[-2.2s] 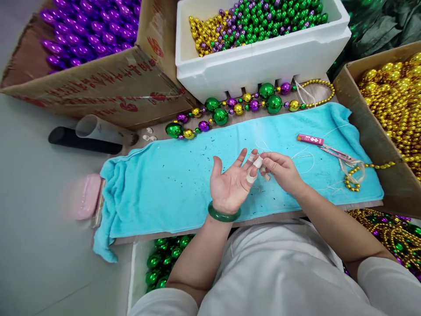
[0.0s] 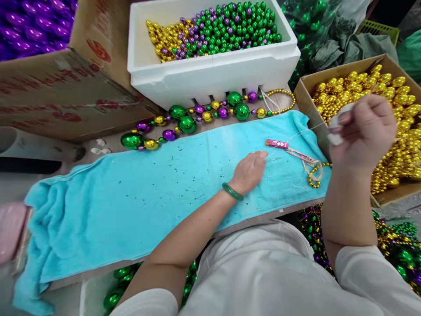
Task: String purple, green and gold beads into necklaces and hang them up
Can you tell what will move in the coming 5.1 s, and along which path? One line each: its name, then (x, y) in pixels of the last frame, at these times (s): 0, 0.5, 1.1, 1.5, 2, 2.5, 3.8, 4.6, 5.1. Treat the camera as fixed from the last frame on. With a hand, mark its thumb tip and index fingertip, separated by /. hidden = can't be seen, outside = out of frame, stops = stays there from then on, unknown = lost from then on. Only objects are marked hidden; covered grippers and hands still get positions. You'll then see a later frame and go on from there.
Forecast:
thin metal needle: (268, 160) (265, 161) (260, 162) (232, 154) (229, 162) (231, 163) (239, 164) (257, 146) (247, 152)
white thread: (309, 130) (311, 136) (314, 143) (258, 160) (242, 168) (243, 168) (269, 149) stops
left hand: (263, 164)/(267, 154) (259, 168)/(261, 165) (255, 164)/(257, 165) (232, 168)/(236, 157) (230, 178)/(233, 165) (230, 179)/(234, 167) (230, 175)/(239, 165) (261, 159)/(257, 149) (263, 165)/(265, 159)

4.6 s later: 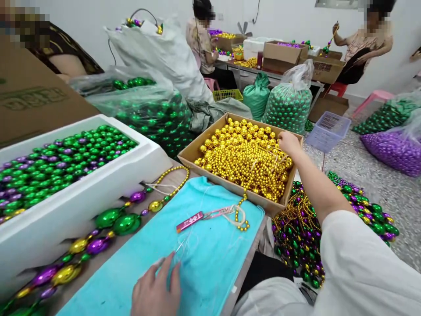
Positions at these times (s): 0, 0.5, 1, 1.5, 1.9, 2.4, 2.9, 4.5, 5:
thin metal needle: (162, 261) (155, 297) stops
handful of large gold beads: hidden hidden hidden hidden hidden hidden (261, 128) hidden outside
left hand: (178, 267)/(172, 254) (190, 265)/(191, 252) (198, 242)/(200, 232) (198, 244)/(200, 234) (198, 227)/(200, 216) (202, 232)/(206, 222) (192, 252)/(198, 241) unknown
right hand: (280, 139)/(277, 139) (257, 144)/(262, 142) (262, 134)/(265, 132) (256, 138)/(258, 132) (261, 129)/(262, 132) (262, 147)/(264, 142) (255, 132)/(256, 131) (210, 170)/(204, 170) (115, 301)/(104, 291)

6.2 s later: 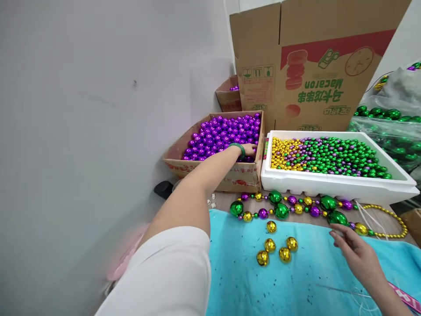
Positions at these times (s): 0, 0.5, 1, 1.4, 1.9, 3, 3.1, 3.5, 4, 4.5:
handful of large purple beads: hidden hidden (246, 180) (263, 227) (263, 232) stops
large purple bead: hidden hidden hidden hidden hidden (236, 148) (238, 174) (246, 243) (249, 249) (249, 249)
left hand: (256, 159)/(261, 150) (257, 153)/(256, 148) (252, 186)/(257, 173) (264, 238)/(268, 225) (257, 257)/(253, 226) (243, 156)/(241, 146) (244, 187)/(244, 173) (250, 248)/(246, 232) outside outside
right hand: (333, 236)/(331, 228) (326, 236)/(323, 230) (340, 252)/(335, 244) (336, 277)/(331, 268) (325, 278)/(320, 271) (324, 272)/(317, 264) (327, 280)/(321, 270) (324, 305)/(318, 292) outside outside

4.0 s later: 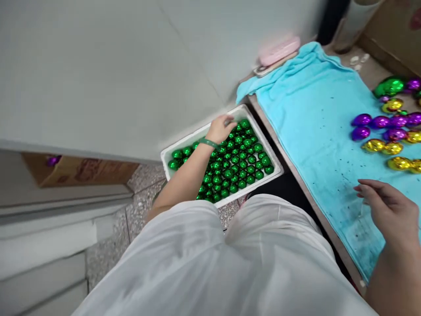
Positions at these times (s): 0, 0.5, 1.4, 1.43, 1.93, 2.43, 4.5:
pair of large green beads: hidden hidden hidden hidden (238, 178) (272, 120) (341, 104)
pair of large green beads: hidden hidden hidden hidden (250, 168) (305, 101) (359, 115)
left hand: (238, 126)/(235, 122) (233, 183)/(225, 169) (251, 183)/(256, 175) (251, 183)/(256, 175) (243, 170)/(250, 171) (281, 109)/(285, 99) (203, 159)/(194, 158)
right hand: (365, 186)/(362, 181) (267, 166)/(266, 163) (256, 177)/(256, 172) (256, 177)/(255, 171) (244, 168)/(246, 164) (301, 95)/(309, 86) unknown

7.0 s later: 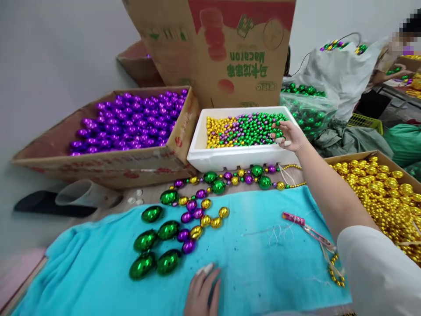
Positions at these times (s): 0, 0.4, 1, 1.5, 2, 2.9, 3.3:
handful of small green beads: (279, 135) (258, 206) (252, 207) stops
small green bead: hidden hidden hidden hidden hidden (265, 133) (260, 210)
left hand: (216, 286)/(220, 273) (224, 289)/(226, 276) (225, 288)/(227, 278) (222, 289)/(225, 279) (246, 238)/(249, 231) (253, 226)/(259, 215) (251, 222)/(256, 215)
right hand: (278, 123)/(273, 128) (250, 199)/(247, 198) (254, 210)/(250, 195) (284, 153)/(281, 151) (275, 139)/(279, 138) (264, 140)/(265, 138) (260, 214)/(259, 211)

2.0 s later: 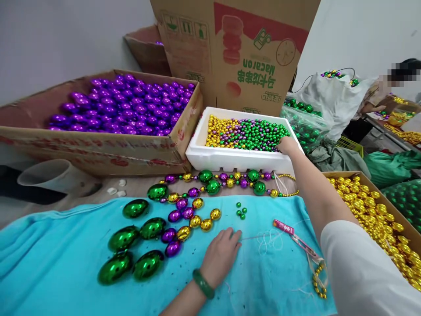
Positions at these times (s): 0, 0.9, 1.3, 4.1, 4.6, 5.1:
small green bead: hidden (267, 141) (254, 215) (250, 217) stops
handful of small purple beads: hidden hidden hidden hidden (277, 135) (264, 132)
left hand: (236, 243)/(240, 235) (244, 231)/(251, 220) (243, 226)/(248, 220) unknown
right hand: (275, 148)/(278, 147) (266, 146)/(266, 145) (253, 219)/(251, 215) (273, 148)/(272, 143) (273, 132)/(274, 133) (263, 136)/(262, 134)

